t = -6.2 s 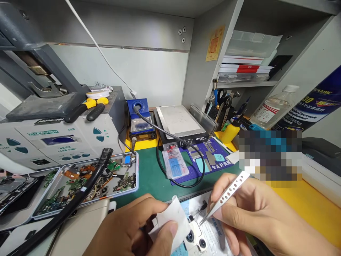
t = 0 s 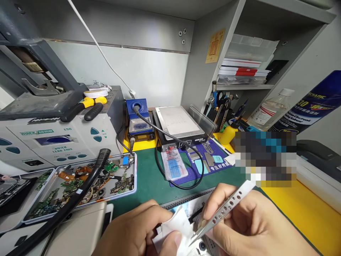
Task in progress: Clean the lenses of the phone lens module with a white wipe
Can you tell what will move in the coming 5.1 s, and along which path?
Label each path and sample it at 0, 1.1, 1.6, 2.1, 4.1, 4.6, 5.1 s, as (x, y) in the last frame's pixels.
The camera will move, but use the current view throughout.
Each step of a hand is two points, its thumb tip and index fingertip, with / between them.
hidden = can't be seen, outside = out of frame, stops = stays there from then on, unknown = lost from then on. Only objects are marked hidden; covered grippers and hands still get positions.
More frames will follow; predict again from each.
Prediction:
perforated metal tweezers: (223, 211) (224, 190) (229, 182) (266, 162) (234, 200) (234, 200) hidden
right hand: (197, 224)/(207, 225) (206, 196)/(210, 206) (209, 190)/(214, 201) (236, 169)/(232, 167) (231, 185)/(227, 171) (235, 186)/(231, 172) (212, 219)/(202, 200)

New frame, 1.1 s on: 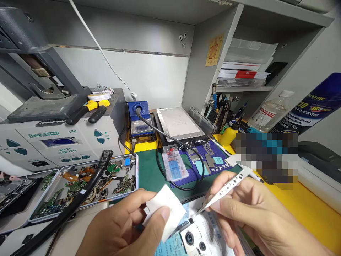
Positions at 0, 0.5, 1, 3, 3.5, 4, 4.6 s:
perforated metal tweezers: (224, 191) (229, 183) (265, 164) (234, 201) (234, 201) hidden hidden
right hand: (206, 196)/(210, 207) (208, 190)/(214, 201) (235, 170)/(231, 168) (231, 186)/(227, 172) (235, 187)/(231, 173) (212, 220)/(202, 200) (204, 231)/(201, 220)

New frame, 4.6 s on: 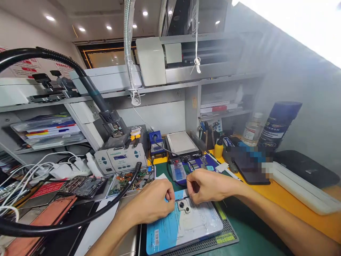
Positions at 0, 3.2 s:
phone dual-lens camera module: (183, 206) (183, 192)
right hand: (189, 200)/(190, 198) (186, 186)/(190, 188)

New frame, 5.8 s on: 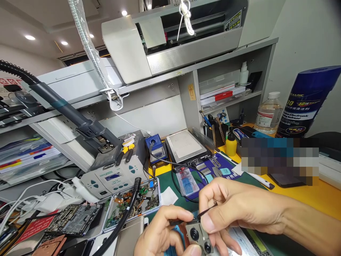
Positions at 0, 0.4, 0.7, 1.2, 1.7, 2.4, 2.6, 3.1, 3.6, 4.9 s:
white wipe: (168, 197) (168, 197) (168, 197) (168, 197) (168, 197) (168, 197) (168, 197) (168, 197) (168, 197) outside
phone dual-lens camera module: (198, 237) (192, 229) (182, 200) (189, 209) (190, 216) (192, 220) (192, 219) (183, 223) (206, 252) hidden
right hand: (202, 226)/(211, 228) (201, 233)/(207, 233) (186, 211)/(192, 225) (185, 230)/(197, 247) (182, 249)/outside outside outside (186, 241)/(199, 245) (225, 248)/(221, 255) outside

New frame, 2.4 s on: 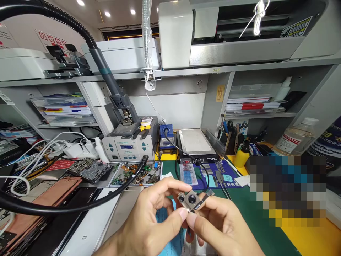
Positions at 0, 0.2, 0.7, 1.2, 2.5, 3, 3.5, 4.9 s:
white wipe: (167, 176) (167, 176) (167, 176) (167, 176) (196, 255) (185, 225) (164, 193) (168, 181)
perforated metal tweezers: (224, 189) (224, 189) (224, 189) (224, 189) hidden hidden hidden (231, 176)
phone dual-lens camera module: (190, 201) (190, 200) (181, 201) (192, 231) hidden hidden (190, 227) (190, 227)
left hand: (188, 210)/(191, 193) (186, 209)/(192, 192) (181, 207)/(182, 197) (164, 215)/(164, 215) (192, 252)/(187, 246) (187, 233)/(189, 227) (175, 206)/(169, 179) (172, 184)/(171, 170)
right hand: (180, 222)/(185, 226) (180, 221)/(189, 226) (184, 211)/(193, 220) (212, 232)/(207, 235) (202, 239)/(203, 243) (201, 232)/(196, 237) (228, 205)/(219, 205) (209, 171)/(203, 171)

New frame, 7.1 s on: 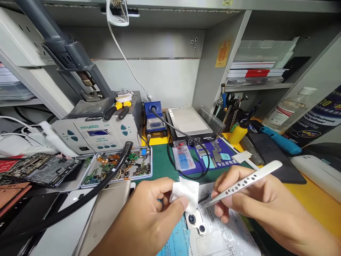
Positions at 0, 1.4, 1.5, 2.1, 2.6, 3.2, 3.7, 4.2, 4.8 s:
white wipe: (185, 194) (200, 213) (200, 215) (184, 201) (184, 200) (183, 198) (182, 200) stops
perforated metal tweezers: (242, 184) (227, 192) (227, 194) (229, 187) (233, 189) (233, 191) (231, 197) (235, 195) (232, 199)
left hand: (193, 201)/(188, 215) (206, 221)/(208, 218) (209, 224)/(209, 225) (187, 205)/(171, 221) (189, 203)/(176, 216) (183, 199)/(174, 215) (181, 201)/(171, 216) stops
right hand: (223, 196)/(225, 199) (217, 201)/(214, 217) (217, 203)/(214, 217) (208, 196)/(211, 205) (209, 198)/(210, 205) (208, 205)/(208, 209) (207, 211)/(206, 211) (208, 213)/(207, 215) (207, 216)/(208, 222)

